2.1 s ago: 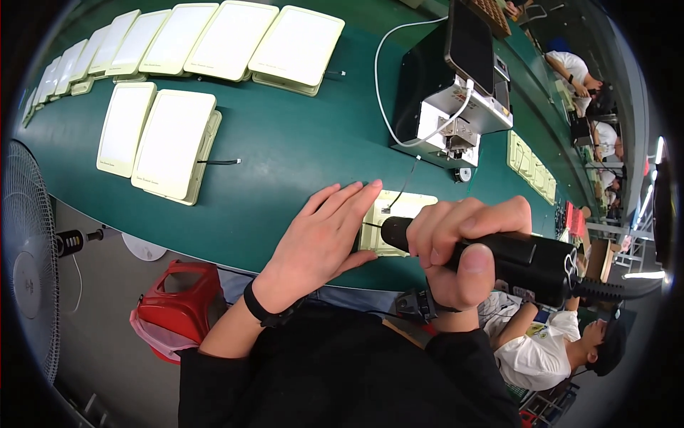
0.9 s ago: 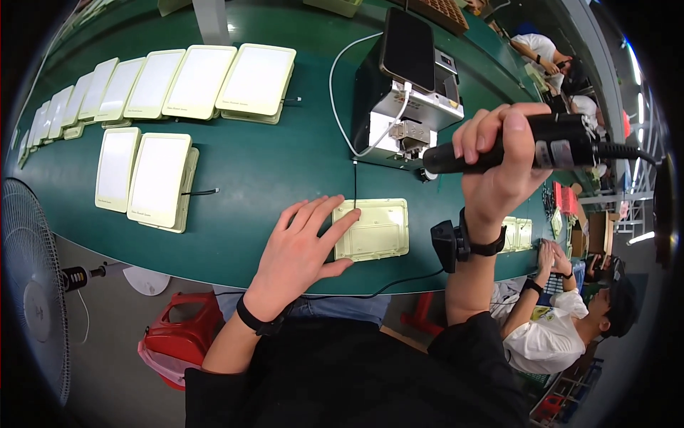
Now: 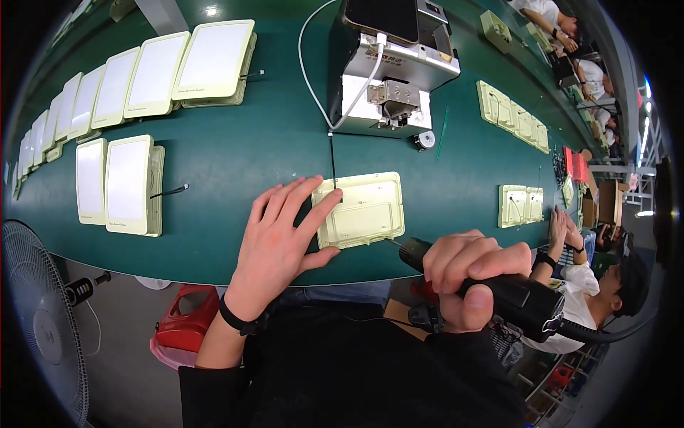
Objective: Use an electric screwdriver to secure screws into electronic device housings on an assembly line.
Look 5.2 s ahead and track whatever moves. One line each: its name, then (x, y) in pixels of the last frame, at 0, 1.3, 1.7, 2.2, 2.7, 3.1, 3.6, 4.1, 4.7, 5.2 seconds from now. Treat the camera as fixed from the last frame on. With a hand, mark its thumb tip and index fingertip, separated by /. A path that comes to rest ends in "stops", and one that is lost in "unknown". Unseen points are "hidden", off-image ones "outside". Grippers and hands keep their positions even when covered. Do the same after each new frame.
black electric screwdriver: (486, 284) (464, 313) (434, 306) (421, 309) (479, 313) (533, 315) (573, 344) (544, 90) (455, 179) (444, 171)
pale yellow device housing with wire: (359, 210) (355, 211) (352, 213) (345, 214) (198, 189) (190, 179) (190, 189) stops
pale yellow device housing with wire: (513, 205) (513, 205) (513, 205) (513, 205) (513, 205) (513, 205) (490, 213) (376, 222) (347, 207) (343, 209)
left hand: (326, 249)/(336, 194) (332, 246)/(339, 193) (331, 249)/(338, 195) (329, 249)/(336, 194) (247, 229)/(195, 190) (220, 215)/(214, 180) (466, 237)/(484, 213) (364, 278)/(367, 223) (352, 260)/(366, 224) (343, 252)/(363, 221)
right hand: (479, 309)/(482, 266) (480, 330)/(484, 276) (412, 336)/(427, 285) (390, 338)/(408, 294) (487, 344)/(488, 293) (537, 341)/(539, 307) (582, 392)/(599, 357) (521, 38)/(516, 32) (433, 161)/(436, 133) (408, 143)/(423, 135)

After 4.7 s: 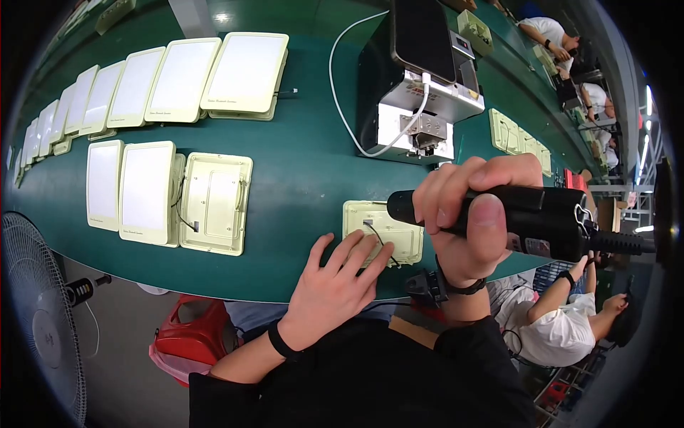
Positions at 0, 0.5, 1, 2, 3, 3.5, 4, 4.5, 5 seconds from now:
black electric screwdriver: (492, 216) (480, 207) (557, 135) (515, 201) (577, 148) (544, 231) (526, 235) (568, 206) (509, 230)
pale yellow device housing with wire: (383, 232) (382, 231) (382, 226) (382, 226) (383, 213) stops
left hand: (370, 279)/(386, 245) (363, 271)/(384, 243) (356, 265)/(387, 237) (354, 264)/(383, 237) (353, 266)/(374, 235) (351, 266)/(370, 238) (351, 266)/(369, 237) (355, 266)/(374, 237) (358, 268)/(370, 243)
right hand: (478, 201)/(476, 173) (454, 182)/(462, 173) (577, 100)/(570, 95) (502, 174)/(504, 170) (563, 93)/(560, 91) (541, 202)/(542, 195) (514, 210)/(518, 206) (570, 159)/(573, 151) (509, 199)/(510, 180)

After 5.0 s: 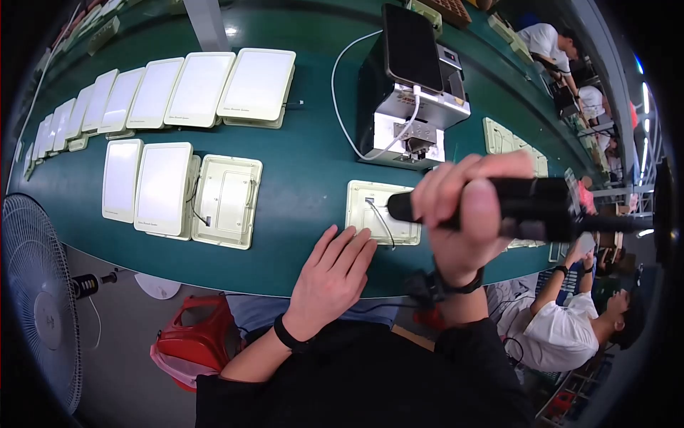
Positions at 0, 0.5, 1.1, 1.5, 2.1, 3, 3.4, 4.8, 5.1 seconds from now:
black electric screwdriver: (484, 209) (443, 212) (551, 195) (528, 148) (500, 263) (530, 135) (493, 243) (500, 282) (494, 281)
pale yellow device housing with wire: (383, 213) (377, 213) (392, 219) (389, 221) (389, 214) (384, 223) (378, 222) (339, 289) (238, 237)
left hand: (359, 267)/(370, 242) (363, 269)/(371, 246) (362, 273)/(376, 247) (372, 250)/(387, 221) (366, 251)/(381, 220) (365, 261)/(362, 203) (360, 261)/(357, 201) (322, 314)/(327, 287) (225, 253)/(234, 247)
right hand: (480, 180)/(483, 168) (408, 189)/(424, 175) (562, 159)/(562, 148) (526, 119)/(530, 115) (500, 262)/(503, 243) (534, 103)/(527, 107) (517, 238)/(513, 211) (520, 282)/(513, 267) (511, 280)/(505, 264)

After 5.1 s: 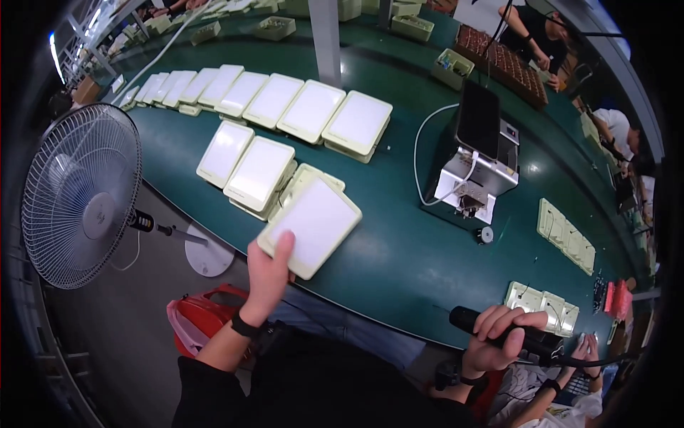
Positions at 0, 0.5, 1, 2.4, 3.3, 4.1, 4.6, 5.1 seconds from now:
black electric screwdriver: (506, 333) (530, 366) (534, 401) (570, 386) (523, 226) (486, 255) (547, 189) (529, 256)
pale yellow device housing with wire: (310, 227) (308, 196) stops
pale yellow device housing with wire: (524, 301) (524, 301) (524, 301) (500, 305) (426, 286) (425, 285) (427, 274) (427, 273)
left hand: (294, 237)/(301, 238) (254, 238)/(268, 225) (486, 306)/(494, 299) (463, 339)/(494, 320) (403, 315)/(421, 301) (405, 319)/(423, 301) (402, 310)/(421, 289) (400, 309)/(421, 287)
right hand: (520, 333)/(520, 320) (529, 372)/(534, 359) (528, 411)/(537, 398) (572, 413)/(583, 387) (531, 205)/(532, 199) (477, 243)/(484, 239) (558, 164)/(556, 165) (534, 236)/(533, 231)

